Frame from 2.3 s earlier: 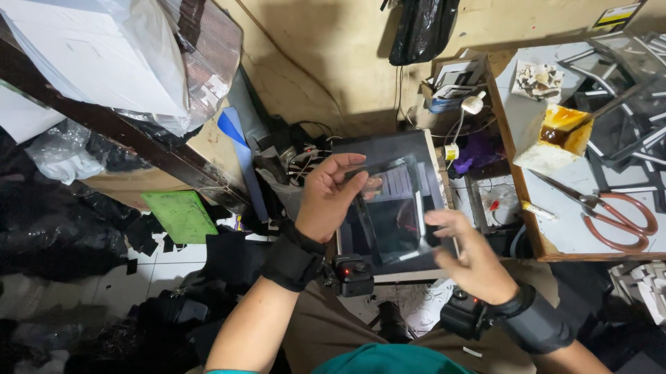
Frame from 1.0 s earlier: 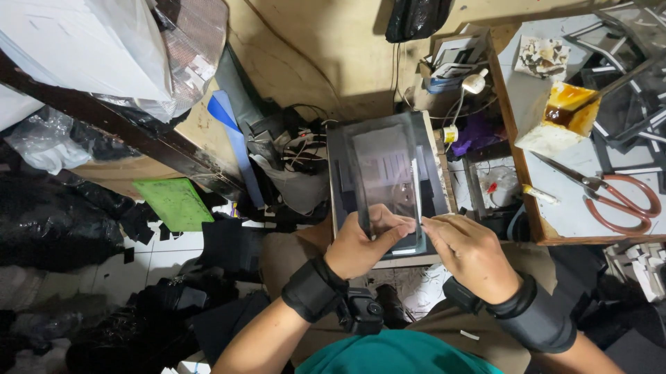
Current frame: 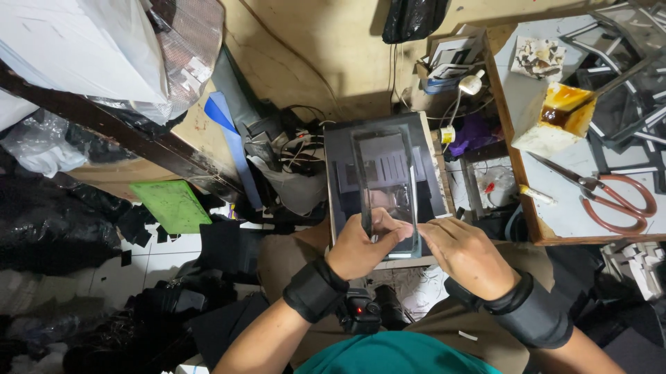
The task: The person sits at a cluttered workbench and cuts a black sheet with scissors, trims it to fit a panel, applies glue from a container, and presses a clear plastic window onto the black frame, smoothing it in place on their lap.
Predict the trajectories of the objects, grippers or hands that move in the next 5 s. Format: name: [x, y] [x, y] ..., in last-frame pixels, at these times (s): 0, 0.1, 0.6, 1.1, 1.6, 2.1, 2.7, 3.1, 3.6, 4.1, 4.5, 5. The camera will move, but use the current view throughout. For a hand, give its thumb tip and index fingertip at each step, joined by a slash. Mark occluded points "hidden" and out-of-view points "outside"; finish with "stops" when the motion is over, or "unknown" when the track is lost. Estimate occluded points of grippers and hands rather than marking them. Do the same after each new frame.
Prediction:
clear plastic window with black border: [387, 191] [389, 190] [385, 189] [350, 184] [362, 194] [358, 186] [357, 189] [358, 194] [359, 197] [358, 196] [345, 196] [359, 195]
long white tape backing strip: [413, 194] [415, 194] [428, 203] [440, 273] hidden hidden hidden hidden hidden hidden hidden hidden
short white tape backing strip: [400, 255] [400, 254] [388, 248] [385, 226] [412, 229] [414, 226] [413, 227] [414, 225] [415, 223] [415, 222] [401, 214] [415, 220]
left hand: [407, 231]/[405, 231] [409, 233]/[406, 232] [397, 228]/[394, 227] [371, 201]/[377, 205] [397, 230]/[402, 208] [401, 233]/[406, 229] [402, 238]/[405, 202] [401, 240]/[403, 204] [402, 237]/[402, 205] [404, 233]/[405, 204] [383, 226]/[386, 201] [401, 231]/[405, 204]
right hand: [425, 234]/[420, 233] [422, 234]/[419, 233] [458, 225]/[458, 225] [419, 282]/[422, 278] [429, 230]/[435, 216] [418, 238]/[417, 230] [418, 234]/[415, 234] [418, 234]/[412, 234] [417, 234]/[417, 232] [416, 236]/[415, 234] [440, 252]/[439, 252] [416, 236]/[414, 234]

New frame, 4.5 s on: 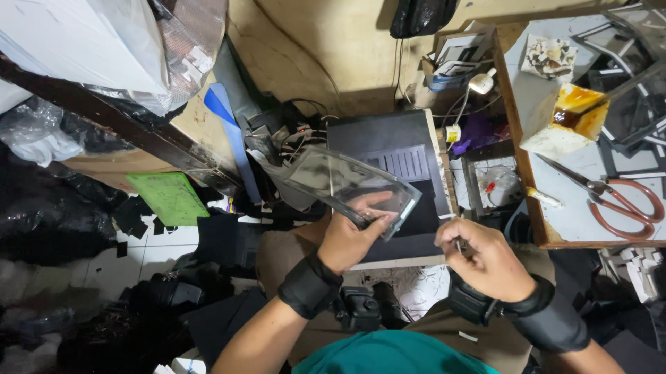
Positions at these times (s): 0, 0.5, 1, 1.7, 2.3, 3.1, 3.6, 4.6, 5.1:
clear plastic window with black border: [351, 190] [365, 189] [358, 191] [333, 185] [406, 214] [400, 239] [399, 232] [396, 229] [395, 228]
short white tape backing strip: [407, 210] [422, 216] [448, 221] hidden hidden hidden hidden hidden hidden
left hand: [389, 222]/[392, 196] [406, 227]/[412, 200] [396, 225]/[400, 200] [375, 214]/[376, 191] [433, 243]/[412, 223] [349, 237]/[340, 250] [352, 230]/[342, 240] stops
right hand: [446, 249]/[444, 249] [422, 232]/[420, 230] [459, 235]/[458, 233] [454, 245]/[454, 245] [448, 229]/[437, 217] [457, 239]/[456, 240] [452, 226]/[451, 219] [447, 225]/[448, 215] [444, 225]/[444, 215]

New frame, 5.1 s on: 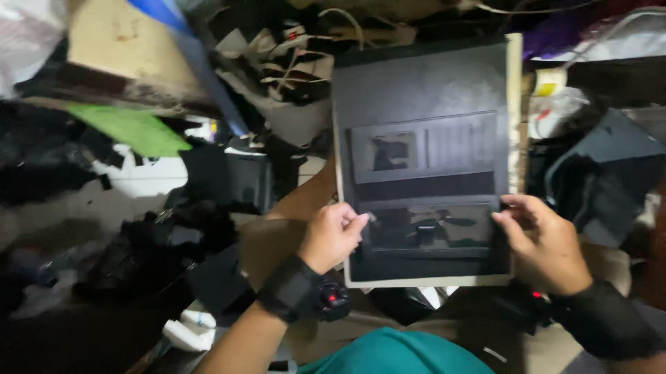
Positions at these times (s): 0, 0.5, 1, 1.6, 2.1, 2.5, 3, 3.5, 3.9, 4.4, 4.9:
left hand: [366, 217]/[354, 230] [363, 223]/[359, 232] [362, 224]/[359, 233] [364, 224]/[360, 232] [369, 218]/[355, 231] [373, 218]/[354, 232] [376, 220]/[371, 197] [374, 242]/[363, 193] [395, 256]/[414, 242] [401, 261]/[420, 245] [402, 270]/[421, 248]
right hand: [499, 219]/[501, 203] [493, 220]/[495, 204] [490, 221]/[494, 203] [491, 218]/[484, 211] [497, 216]/[495, 216] [501, 217]/[504, 219] [492, 234]/[498, 202] [488, 238]/[493, 195] [470, 259]/[460, 239] [458, 264]/[440, 248] [477, 270]/[460, 251]

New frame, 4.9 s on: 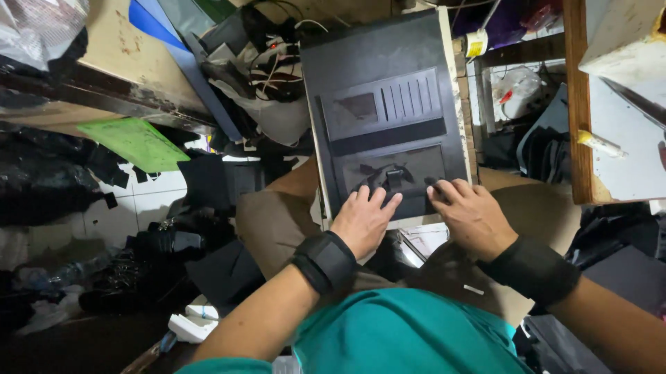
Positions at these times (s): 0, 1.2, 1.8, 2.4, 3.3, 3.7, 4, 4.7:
black panel with card slots: [382, 119] [382, 119] [382, 119] [382, 119] [382, 119] [382, 119] [382, 119] [398, 121]
left hand: [383, 222]/[397, 198] [382, 227]/[396, 202] [348, 185]/[346, 160] [355, 200]/[342, 162] [383, 223]/[395, 202] [373, 229]/[379, 202] [359, 183]/[352, 158] [353, 148]/[332, 140]
right hand: [449, 211]/[431, 197] [466, 171]/[449, 153] [471, 172]/[454, 143] [462, 188]/[460, 177] [432, 215]/[416, 201] [430, 215]/[422, 202] [443, 190]/[443, 163] [451, 178]/[457, 149]

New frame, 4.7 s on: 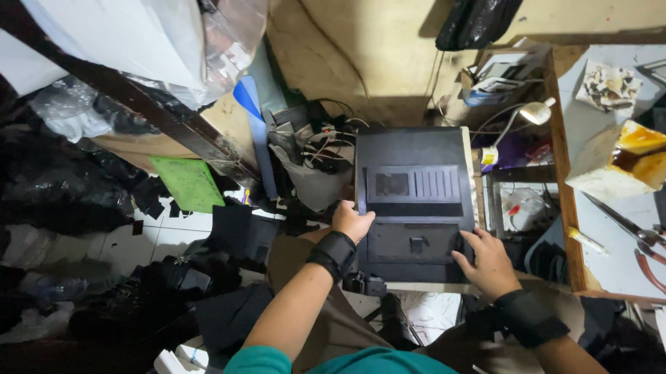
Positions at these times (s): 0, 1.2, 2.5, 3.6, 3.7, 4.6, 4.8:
clear plastic window with black border: [416, 241] [219, 219] hidden hidden hidden hidden hidden
black panel with card slots: [414, 199] [190, 217] hidden hidden hidden hidden hidden
left hand: [374, 215]/[357, 206] [168, 219]/[150, 210] [224, 233]/[230, 230] [383, 240]/[383, 242] [381, 243]/[381, 243] [364, 252]/[359, 235] [350, 251]/[346, 232]
right hand: [455, 255]/[461, 230] [433, 222]/[435, 206] [449, 244]/[445, 233] [604, 294]/[600, 288] [609, 300]/[604, 294] [544, 315]/[543, 318] [522, 307]/[528, 303]

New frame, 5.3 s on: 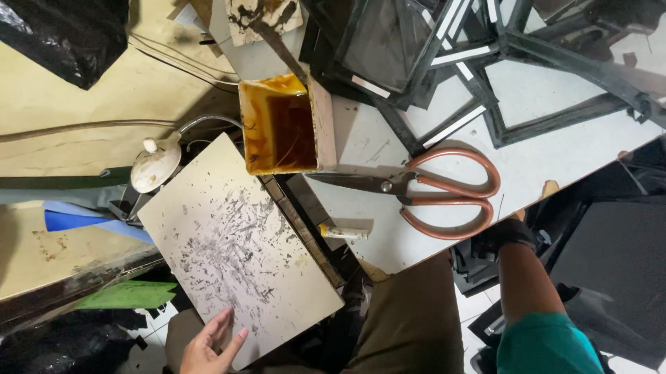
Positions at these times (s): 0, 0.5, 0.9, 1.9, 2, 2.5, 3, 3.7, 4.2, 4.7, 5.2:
black panel with card slots and fabric flap: hidden [554, 246] outside [205, 354] [212, 316] [210, 328] [207, 336] [252, 282] [252, 286] [247, 287] [252, 269]
scissors with copper-colored handles: [399, 185] [399, 185] [399, 185] [399, 185] [399, 185] [399, 185] [399, 185] [399, 185] [399, 185] [378, 289] outside
left hand: [245, 333]/[231, 311] [256, 345]/[247, 316] outside outside/[60, 372] outside/[80, 360] outside/[82, 373] outside outside outside [306, 316]/[303, 303] [320, 284]/[316, 290]
right hand: [509, 195]/[524, 177] [627, 217]/[620, 201] outside outside/[332, 363] [353, 334]/[341, 307] [321, 280]/[324, 250] [325, 275]/[315, 268] [369, 289]/[362, 290] [538, 157]/[519, 114] [542, 159]/[504, 167] [448, 314]/[415, 282]

